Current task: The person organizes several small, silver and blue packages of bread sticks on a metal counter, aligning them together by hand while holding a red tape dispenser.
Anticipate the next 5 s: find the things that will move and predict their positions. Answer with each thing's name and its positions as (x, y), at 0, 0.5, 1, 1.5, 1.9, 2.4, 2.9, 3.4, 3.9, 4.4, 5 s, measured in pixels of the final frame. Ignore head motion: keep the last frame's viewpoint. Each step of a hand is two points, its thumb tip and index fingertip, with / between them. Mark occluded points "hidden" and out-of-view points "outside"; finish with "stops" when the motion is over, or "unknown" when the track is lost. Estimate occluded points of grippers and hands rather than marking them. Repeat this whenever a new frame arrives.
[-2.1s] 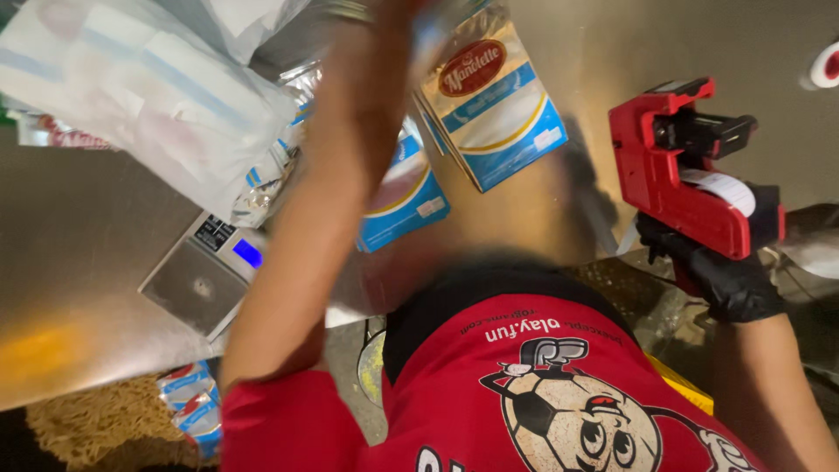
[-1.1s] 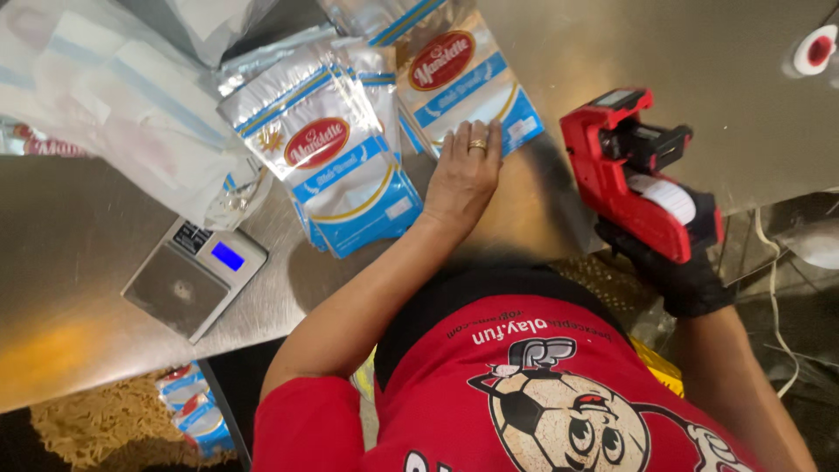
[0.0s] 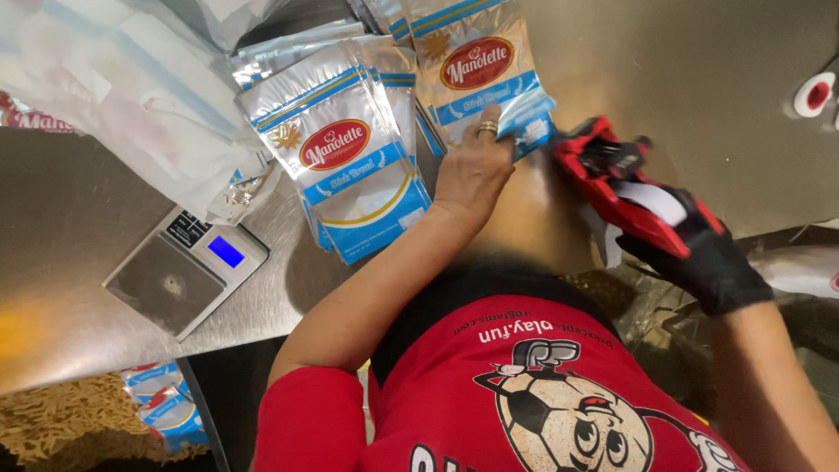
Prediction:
red label gun: (627, 187) (636, 185) (605, 180) (619, 173) (621, 150) (623, 183) (622, 159) (599, 174) (614, 166) (636, 184) (619, 158)
bunch of silver and blue pouches: (481, 76) (501, 76) (481, 74) (476, 75) (470, 76) (473, 74) stops
left hand: (503, 162)/(503, 136) (507, 151)/(496, 145) (497, 140)/(508, 113) (497, 133)/(483, 129) (499, 134)/(478, 132) (498, 145)/(497, 130) (498, 134)/(482, 134) (485, 139)/(504, 106) (483, 132)/(491, 119) (504, 153)/(490, 144) (496, 126)/(483, 127)
right hand: (621, 243)/(620, 205) (602, 229)/(617, 208) (599, 230)/(609, 184) (596, 224)/(609, 190) (594, 197)/(600, 174) (613, 235)/(625, 191) (588, 205)/(601, 179) (596, 225)/(608, 179) (588, 216)/(605, 174) (608, 235)/(617, 202) (595, 198)/(602, 175)

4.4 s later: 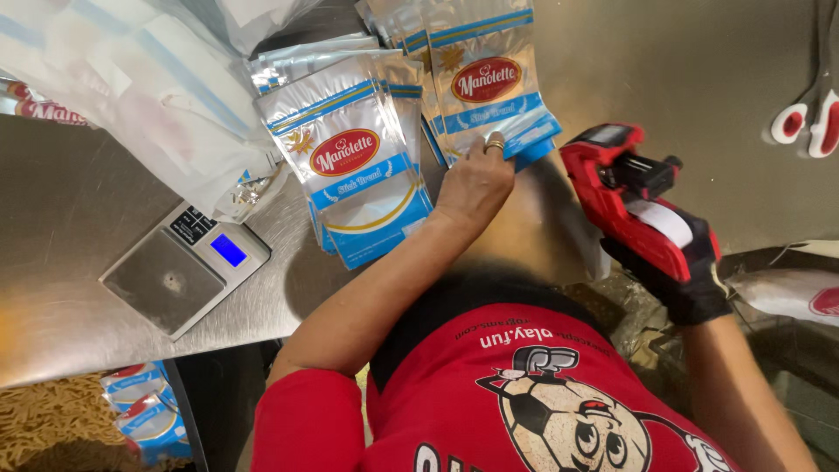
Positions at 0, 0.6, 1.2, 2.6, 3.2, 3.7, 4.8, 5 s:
red label gun: (633, 199) (618, 173) (641, 188) (616, 180) (635, 187) (627, 184) (609, 181) (592, 147)
left hand: (508, 164)/(494, 155) (502, 138)/(489, 138) (508, 156)/(497, 149) (500, 136)/(493, 134) (510, 154)/(493, 139) (507, 162)/(491, 144) (490, 127)/(488, 122) (500, 140)/(496, 117)
right hand: (605, 247)/(615, 216) (595, 211)/(601, 190) (610, 236)/(622, 209) (593, 215)/(601, 193) (603, 236)/(614, 208) (596, 224)/(604, 203) (596, 236)/(602, 192) (575, 211)/(582, 173)

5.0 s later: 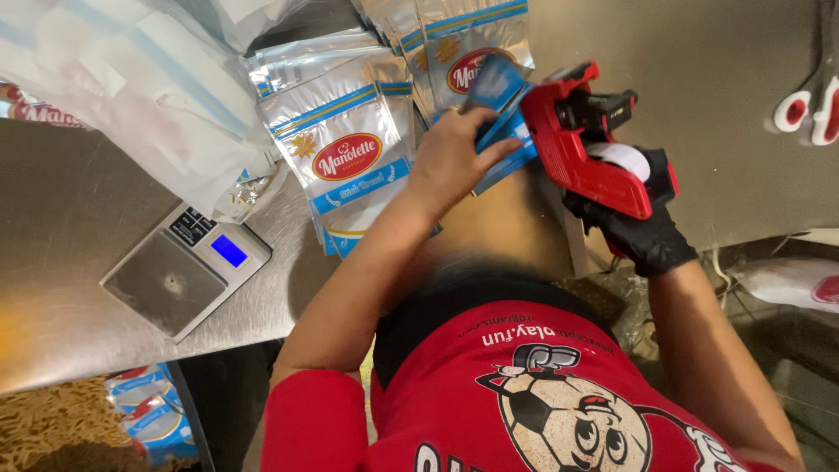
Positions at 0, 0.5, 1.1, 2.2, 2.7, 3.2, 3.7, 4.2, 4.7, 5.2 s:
red label gun: (593, 142) (624, 153) (602, 163) (596, 156) (632, 172) (578, 158) (630, 178) (618, 167) (615, 180) (635, 163)
bunch of silver and blue pouches: (481, 76) (477, 79) (484, 79) (474, 78) (479, 80) (474, 75) (477, 82) (475, 79) (473, 77) (249, 134)
left hand: (499, 136)/(495, 113) (492, 162)/(485, 156) (492, 129)/(497, 110) (490, 131)/(488, 116) (495, 153)/(497, 142) (476, 135)/(492, 107) (500, 149)/(491, 138) (497, 134)/(486, 131) (485, 136)/(506, 95) (284, 177)/(241, 126)
right hand: (576, 207)/(583, 168) (590, 200)/(602, 169) (579, 208)/(588, 185) (575, 208)/(585, 180) (604, 226)/(612, 193) (571, 206)/(581, 182) (602, 214)/(610, 192) (586, 213)/(597, 193) (607, 234)/(608, 201) (608, 223)/(606, 198)

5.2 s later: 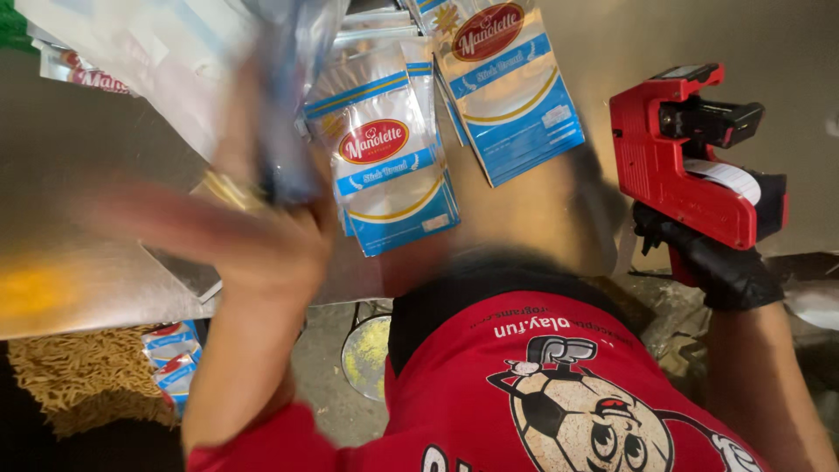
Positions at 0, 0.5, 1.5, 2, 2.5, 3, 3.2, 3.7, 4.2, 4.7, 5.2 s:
red label gun: (688, 157) (677, 161) (635, 187) (670, 181) (669, 171) (626, 167) (658, 188) (671, 185) (682, 192) (642, 177) (696, 200)
bunch of silver and blue pouches: (291, 98) (361, 139) (383, 148) stops
bunch of silver and blue pouches: (502, 68) (502, 68) (513, 58) (530, 61) (533, 60) (517, 52) (517, 54) (520, 61) (536, 67) stops
left hand: (322, 143)/(286, 86) (439, 228)/(434, 165) (521, 136)/(536, 121) (527, 138)/(538, 124) (530, 142)/(538, 131) (542, 154)/(536, 120) (542, 151)/(539, 121) (545, 166)/(534, 147) (547, 140)/(535, 137) (535, 140)/(556, 108) (546, 147)/(539, 140)
right hand: (652, 220)/(652, 194) (643, 222)/(645, 210) (620, 240)/(627, 202) (643, 223)/(649, 207) (625, 217)/(638, 198) (612, 225)/(634, 179) (646, 249)/(653, 200) (636, 234)/(647, 208) (666, 220)/(662, 204) (618, 221)/(634, 189) (650, 239)/(669, 216)

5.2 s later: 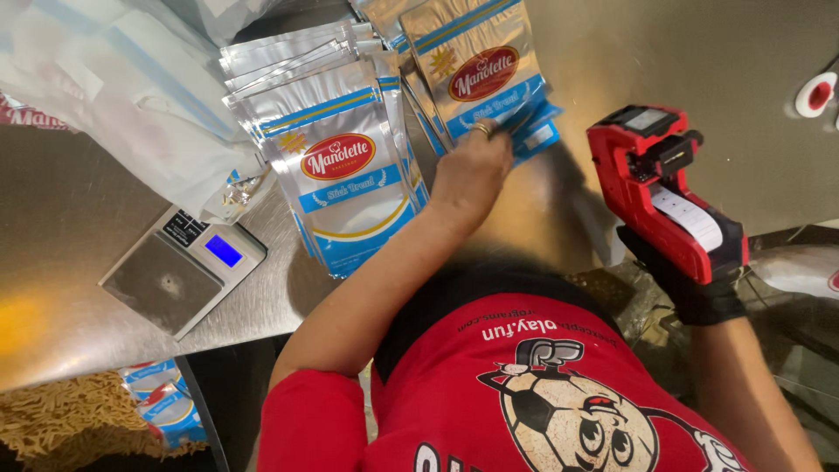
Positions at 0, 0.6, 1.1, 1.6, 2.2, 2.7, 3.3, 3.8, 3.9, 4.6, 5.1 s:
red label gun: (659, 190) (623, 159) (601, 182) (649, 183) (610, 192) (648, 181) (602, 191) (659, 184) (636, 182) (655, 191) (611, 176)
left hand: (510, 151)/(503, 145) (507, 130)/(494, 134) (505, 150)/(516, 121) (506, 146)/(495, 140) (501, 147)/(519, 118) (508, 152)/(501, 147) (495, 148)/(514, 115) (511, 154)/(508, 138) (505, 148)/(504, 134) (510, 164)/(514, 150) (508, 144)/(492, 140)
right hand: (620, 233)/(635, 208) (590, 206)/(603, 184) (593, 229)/(596, 201) (613, 226)/(625, 198) (599, 235)/(600, 203) (615, 221)/(626, 198) (595, 232)/(594, 198) (617, 226)/(633, 207) (605, 225)/(619, 200) (611, 233)/(621, 202) (590, 220)/(598, 195)

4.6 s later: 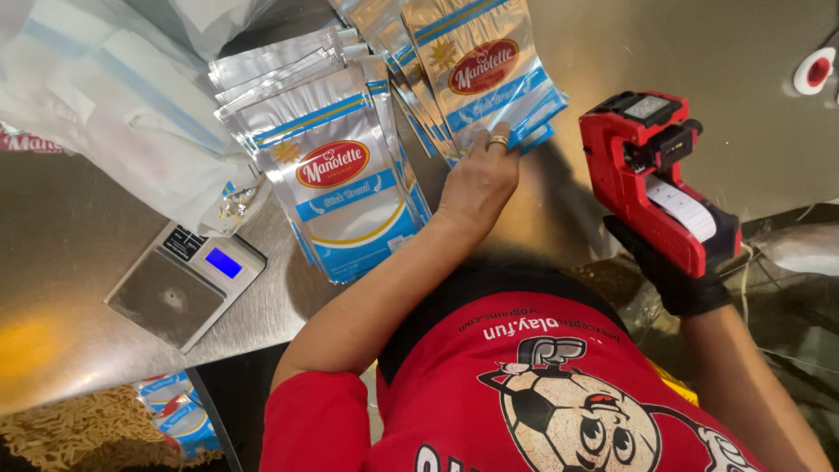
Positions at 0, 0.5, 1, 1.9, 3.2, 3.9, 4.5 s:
red label gun: (653, 180) (607, 167) (620, 173) (636, 183) (587, 165) (621, 174) (629, 184)
left hand: (504, 159)/(507, 145) (500, 140)/(484, 137) (498, 136)/(483, 136) (496, 145)/(491, 138) (480, 139)/(497, 100) (499, 144)/(481, 140) (506, 160)/(506, 139)
right hand: (610, 224)/(619, 192) (588, 212)/(595, 186) (593, 209)/(598, 185) (607, 223)/(619, 196) (584, 213)/(585, 182) (595, 215)/(607, 187) (613, 237)/(631, 191)

